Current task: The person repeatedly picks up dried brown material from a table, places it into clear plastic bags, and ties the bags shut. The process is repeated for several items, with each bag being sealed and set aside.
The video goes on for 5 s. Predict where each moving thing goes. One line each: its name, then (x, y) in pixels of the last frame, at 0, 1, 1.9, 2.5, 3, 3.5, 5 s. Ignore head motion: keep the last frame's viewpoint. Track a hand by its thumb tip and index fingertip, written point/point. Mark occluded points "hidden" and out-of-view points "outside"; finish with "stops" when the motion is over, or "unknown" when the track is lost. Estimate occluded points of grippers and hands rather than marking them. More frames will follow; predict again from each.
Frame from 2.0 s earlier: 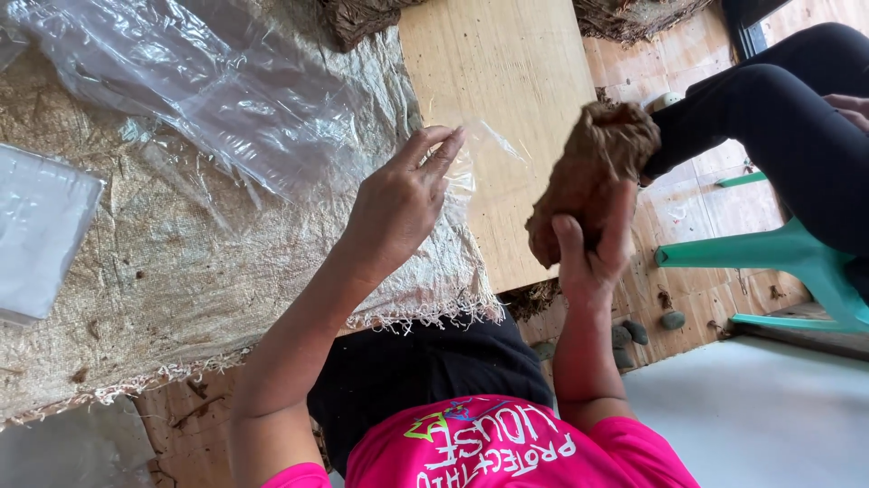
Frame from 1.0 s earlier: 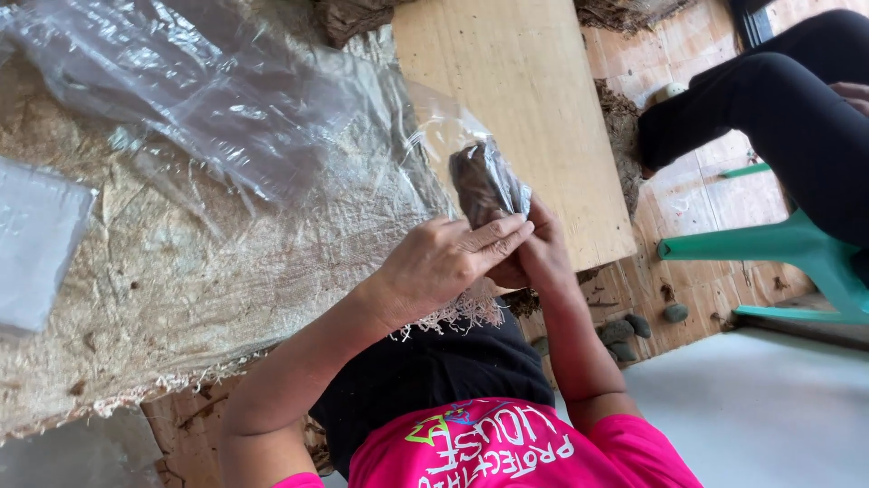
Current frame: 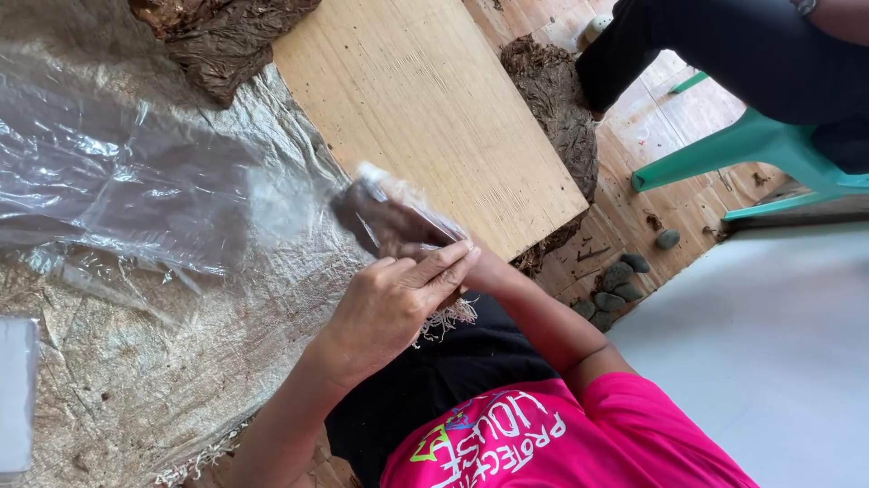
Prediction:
rolled bundle of dried brown leaves: (396, 239) (387, 208) (411, 200) (393, 165) (405, 182) (430, 208) (379, 220)
clear plastic bag: (380, 217) (369, 203) (406, 154) (385, 149) (432, 220) (464, 236) (403, 233)
left hand: (435, 281)/(471, 252) (449, 278)/(479, 266) (393, 214)/(386, 207) (433, 255)/(425, 247) (485, 352)/(486, 345) (389, 194)/(386, 172) (315, 206)/(336, 179)
right hand: (432, 224)/(421, 213) (350, 233)/(319, 192) (442, 195)/(408, 188) (408, 184)/(420, 140) (409, 193)/(423, 135) (407, 241)/(404, 219) (380, 231)/(371, 188)

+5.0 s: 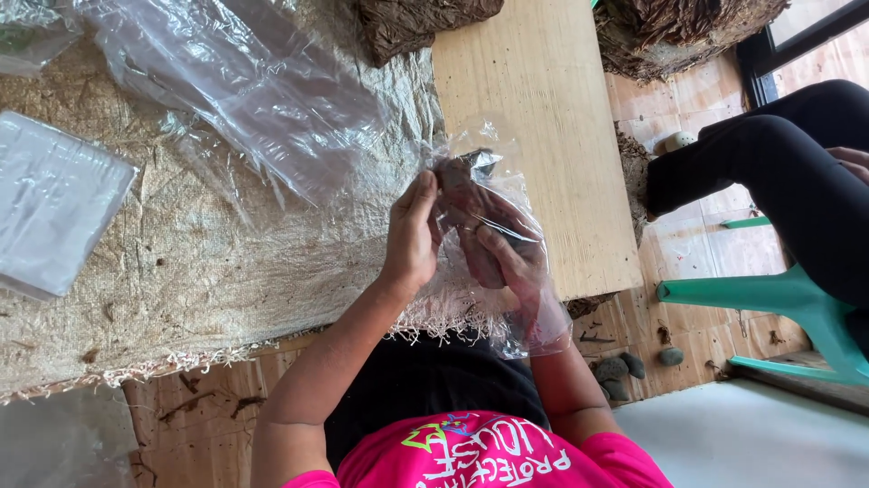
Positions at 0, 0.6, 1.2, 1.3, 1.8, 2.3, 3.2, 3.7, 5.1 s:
rolled bundle of dried brown leaves: (475, 217) (477, 209) (439, 137) (426, 133) (384, 123) (370, 113) (383, 124) (356, 115) (436, 187)
clear plastic bag: (492, 237) (496, 237) (472, 145) (459, 139) (428, 138) (411, 128) (398, 132) (395, 139) (477, 196)
left hand: (429, 180)/(451, 167) (479, 208)/(468, 203) (452, 132)/(444, 131) (430, 119)/(428, 123) (378, 114)/(384, 114) (371, 110)/(366, 97) (380, 116)/(379, 111) (339, 101)/(355, 96) (413, 177)/(434, 168)
right hand: (476, 226)/(483, 187) (485, 224)/(497, 191) (488, 198)/(519, 152) (478, 216)/(540, 137) (507, 231)/(565, 155) (593, 198)/(606, 181) (487, 217)/(486, 202) (524, 208)/(531, 165) (602, 237)/(655, 182)

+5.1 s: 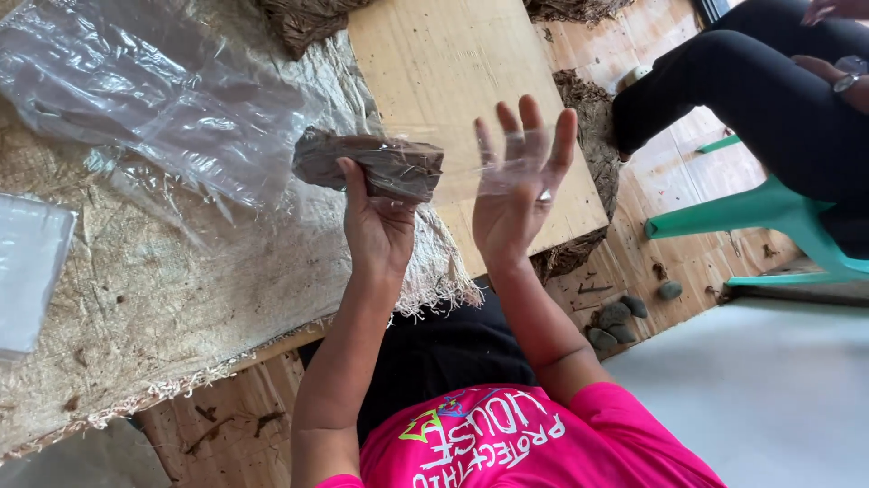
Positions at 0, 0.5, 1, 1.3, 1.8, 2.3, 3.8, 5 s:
rolled bundle of dried brown leaves: (369, 164) (383, 170) (402, 199) (431, 244) (402, 270) (406, 267) (324, 322) (506, 298)
clear plastic bag: (405, 163) (409, 170) (503, 233) (467, 228) (399, 246) (403, 250) (332, 316) (507, 286)
left hand: (341, 157)/(363, 145) (344, 177)/(357, 153) (496, 288)/(422, 136) (504, 265)/(484, 192) (414, 175)/(435, 198) (419, 168)/(437, 207) (420, 274)/(393, 294) (501, 215)/(503, 210)
right hand: (529, 175)/(572, 109) (598, 108)/(570, 100) (562, 76)/(515, 105) (464, 94)/(434, 128) (402, 160)/(366, 113) (409, 65)/(398, 77) (445, 245)/(451, 249) (523, 215)/(539, 186)

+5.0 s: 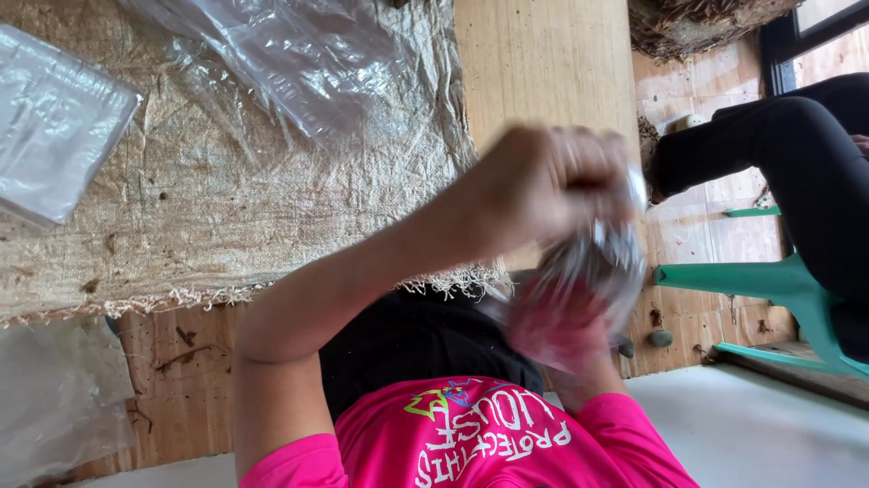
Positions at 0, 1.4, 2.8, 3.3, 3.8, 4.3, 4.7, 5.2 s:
rolled bundle of dried brown leaves: (573, 296) (460, 238) (443, 219) (443, 226) (447, 227) (451, 232) (454, 220) (450, 215)
clear plastic bag: (577, 285) (460, 232) (442, 217) (443, 222) (446, 223) (451, 228) (453, 213) (450, 207)
left hand: (609, 211)/(614, 206) (495, 165)/(486, 171) (468, 137)/(474, 132) (482, 150)/(475, 132) (497, 147)/(496, 129) (500, 161)/(505, 124) (486, 143)/(486, 103) (463, 127)/(462, 118)
right hand: (605, 220)/(625, 196) (505, 162)/(490, 163) (473, 148)/(478, 147) (491, 152)/(491, 142) (499, 142)/(496, 145) (516, 135)/(512, 137) (505, 146)/(501, 106) (445, 206)/(476, 110)

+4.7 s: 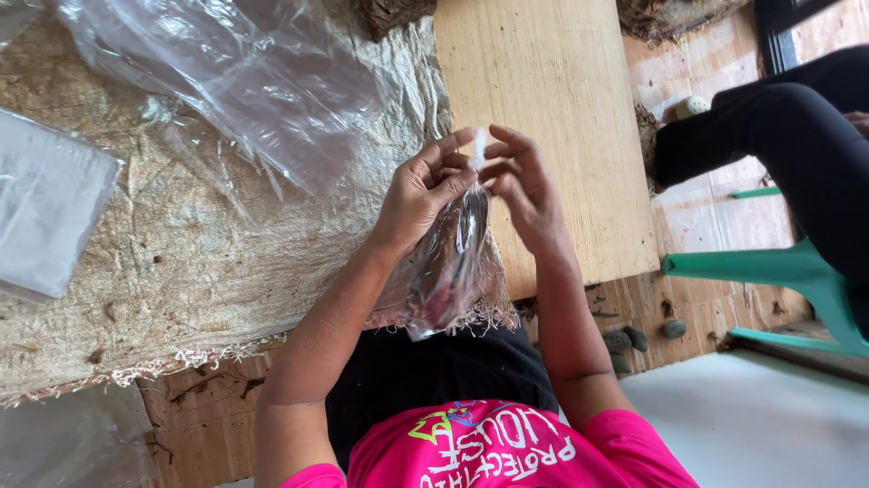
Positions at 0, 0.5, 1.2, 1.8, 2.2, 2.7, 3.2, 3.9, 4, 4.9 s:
rolled bundle of dried brown leaves: (451, 258) (447, 251) (448, 256) (455, 239) (429, 150) (425, 133) (396, 132) (412, 142) (412, 141) (435, 127)
clear plastic bag: (449, 251) (446, 242) (448, 248) (453, 231) (423, 145) (430, 133) (405, 132) (417, 139) (420, 138) (444, 120)
left hand: (477, 178)/(474, 135) (453, 160)/(451, 150) (431, 137)/(432, 134) (435, 155)/(431, 128) (347, 108)/(334, 90) (435, 141)/(399, 109) (404, 124)/(386, 106) (438, 140)/(389, 106) (436, 138)/(388, 106) (429, 138)/(415, 117)
right hand: (497, 182)/(490, 136) (440, 242)/(465, 140) (447, 251)/(454, 159) (453, 231)/(464, 148) (495, 183)/(487, 139) (485, 182)/(510, 136) (471, 194)/(492, 131) (512, 158)/(510, 160) (534, 152)/(528, 151) (490, 175)/(518, 129)

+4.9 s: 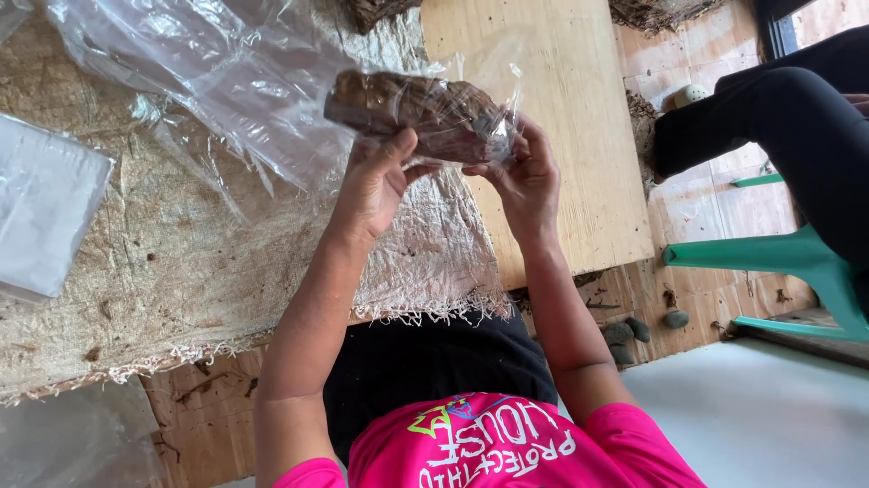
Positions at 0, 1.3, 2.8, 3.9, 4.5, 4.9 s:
rolled bundle of dried brown leaves: (420, 118) (435, 163) (441, 87) (425, 124) (481, 217) (473, 248)
clear plastic bag: (428, 111) (440, 161) (443, 98) (430, 121) (483, 214) (473, 247)
left hand: (412, 129)/(399, 109) (447, 158)/(417, 123) (385, 129)/(383, 86) (444, 152)/(419, 112) (473, 255)/(475, 202) (467, 276)/(478, 214)
right hand: (477, 165)/(503, 118) (520, 153)/(508, 147) (459, 190)/(485, 152) (494, 170)/(497, 151) (578, 172)/(549, 134) (529, 192)/(528, 180)

